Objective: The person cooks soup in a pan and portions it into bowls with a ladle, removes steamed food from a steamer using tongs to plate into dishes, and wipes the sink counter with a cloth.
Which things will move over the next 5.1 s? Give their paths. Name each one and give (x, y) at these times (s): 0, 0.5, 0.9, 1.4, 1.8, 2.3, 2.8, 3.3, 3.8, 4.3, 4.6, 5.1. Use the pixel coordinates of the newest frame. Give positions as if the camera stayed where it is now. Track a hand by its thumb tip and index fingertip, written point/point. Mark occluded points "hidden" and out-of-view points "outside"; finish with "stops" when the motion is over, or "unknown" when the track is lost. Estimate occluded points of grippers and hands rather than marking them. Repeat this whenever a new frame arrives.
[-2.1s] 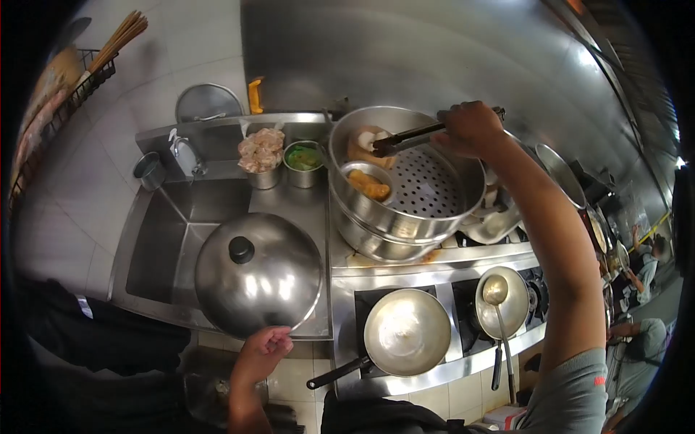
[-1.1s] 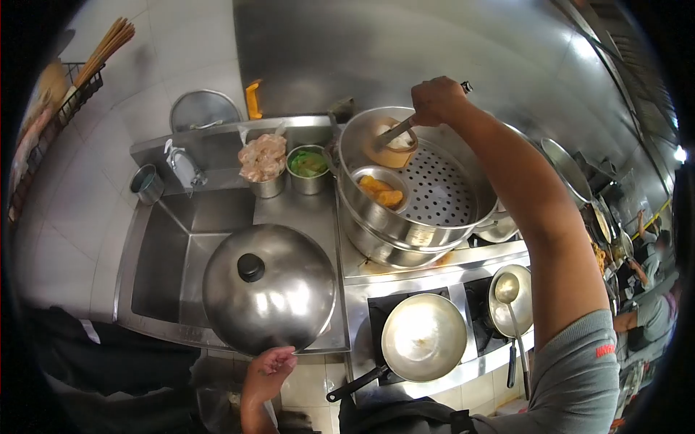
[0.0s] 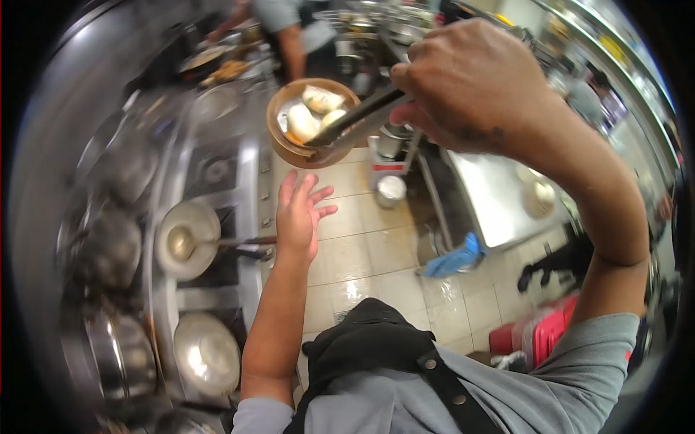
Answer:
metal tongs: (375, 105) (527, 179) (384, 192) (54, 253) (74, 357) (83, 356) (83, 355) (66, 337) (83, 233) (448, 140) (517, 191) (545, 216)
bamboo basket of dumplings: (315, 122) (508, 179) hidden hidden hidden hidden hidden hidden hidden (515, 179) stops
steel bowl of yellow rolls: (105, 387) (105, 387) (105, 387) (105, 387) (105, 387) (106, 385) (108, 383) (88, 369) (87, 285) (390, 160) (476, 187) (512, 208)
left hand: (304, 180)/(303, 170) (375, 229)/(365, 218) (294, 300)/(294, 293) (180, 415)/(174, 406) outside outside outside outside/(134, 431) (92, 330)/(88, 321) (371, 188)/(365, 182) (461, 196)/(458, 194) (495, 221)/(494, 219)
right hand: (418, 116)/(438, 93) (535, 183)/(545, 182) (532, 149)/(539, 144) (55, 243)/(60, 214) (67, 351)/(66, 331) (74, 350)/(72, 332) (75, 350)/(70, 326) (60, 329)/(60, 306) (78, 217)/(98, 177) (469, 137)/(493, 138) (533, 193)/(545, 202) (555, 219)/(566, 229)

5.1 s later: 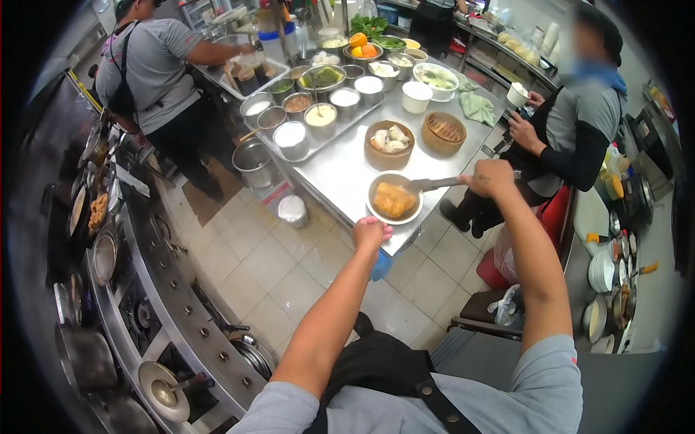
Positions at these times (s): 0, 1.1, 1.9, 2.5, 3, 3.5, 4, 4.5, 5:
metal tongs: (443, 182) (276, 309) (264, 327) (311, 331) (322, 335) (335, 340) (330, 329) (285, 223) (295, 167)
right hand: (460, 181)/(484, 179) (288, 314)/(289, 308) (283, 331)/(286, 326) (322, 341)/(326, 339) unknown

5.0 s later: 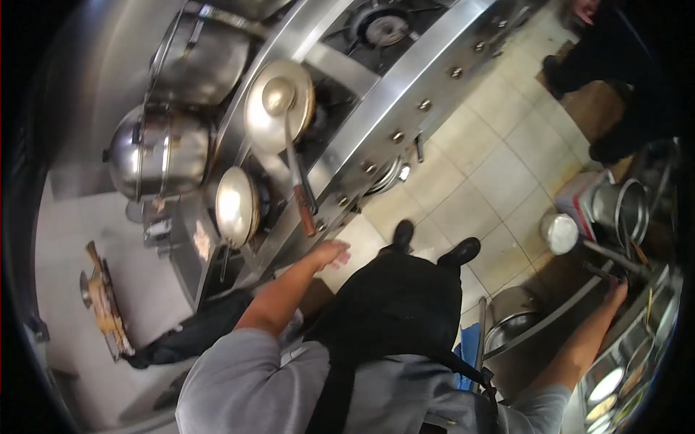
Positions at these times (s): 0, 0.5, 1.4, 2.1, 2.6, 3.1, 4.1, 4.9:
left hand: (347, 244)/(348, 249) (335, 204)/(349, 200) (338, 202)/(347, 199) stops
right hand: (624, 278)/(623, 275) (494, 293)/(490, 297) (487, 281)/(488, 281) (489, 274)/(492, 274) stops

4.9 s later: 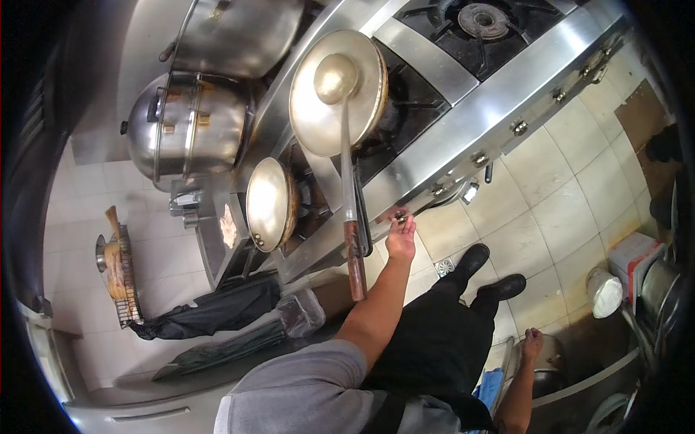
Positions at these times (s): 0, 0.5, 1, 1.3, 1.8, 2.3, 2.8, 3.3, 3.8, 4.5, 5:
long ladle with wooden handle: (346, 163) (346, 163) (354, 116) (416, 29) hidden outside outside outside outside hidden hidden
steel pan with black handle: (338, 93) (338, 93) (357, 67) outside outside outside stops
steel pan with black handle: (270, 204) (270, 204) (270, 204) (270, 204) (270, 204) (270, 204) (270, 204) (264, 200) (323, 111) (339, 87) (339, 87)
pale pink cloth: (228, 226) (228, 226) (228, 226) (228, 226) (228, 226) (228, 226) (228, 226) (228, 226) (228, 226) (228, 226) (221, 265)
left hand: (391, 219)/(398, 215) (332, 226)/(370, 231) (399, 202)/(390, 196) (441, 131)/(437, 133) (575, 72)/(570, 92) (359, 258)/(362, 252) (232, 275)/(222, 272) (276, 286)/(276, 289) (348, 235)/(352, 245) (225, 222)/(219, 221) (216, 270)/(216, 270)
right hand: (528, 331)/(532, 330) (531, 314)/(532, 308) (351, 245)/(375, 216) (425, 172)/(440, 141) unknown

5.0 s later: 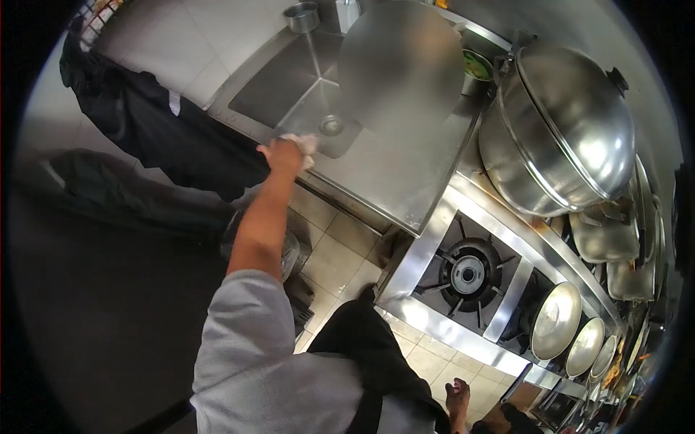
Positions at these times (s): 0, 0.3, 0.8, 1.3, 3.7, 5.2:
pale pink cloth: (299, 149) (310, 156) (228, 111) (233, 91) hidden hidden
left hand: (298, 156)/(292, 151) (307, 161)/(300, 152) (233, 104)/(230, 104) (238, 88)/(235, 90) (520, 334)/(530, 327) outside
right hand: (447, 387)/(457, 381) (440, 369)/(449, 362) (424, 340)/(431, 336) (423, 335)/(422, 334) (330, 407)/(319, 399) outside

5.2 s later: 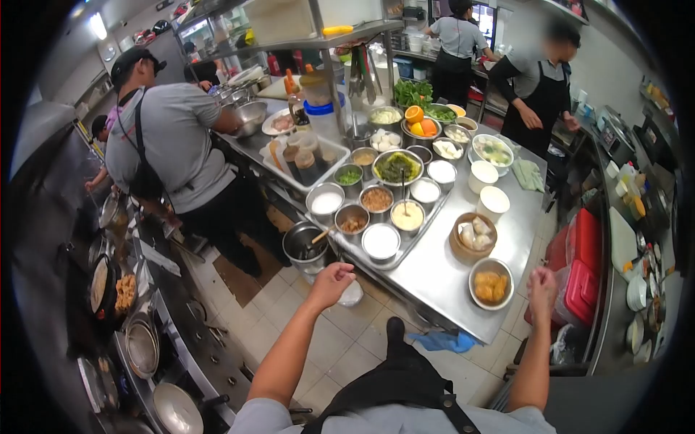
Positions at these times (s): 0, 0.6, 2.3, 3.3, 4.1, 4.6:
steel bowl of yellow rolls: (491, 284) (491, 284) hidden (511, 288) (493, 222) (494, 220)
white paper bowl: (493, 203) (493, 203) hidden (469, 239) stops
right hand: (534, 272)/(535, 271) (517, 291)/(514, 296) unknown

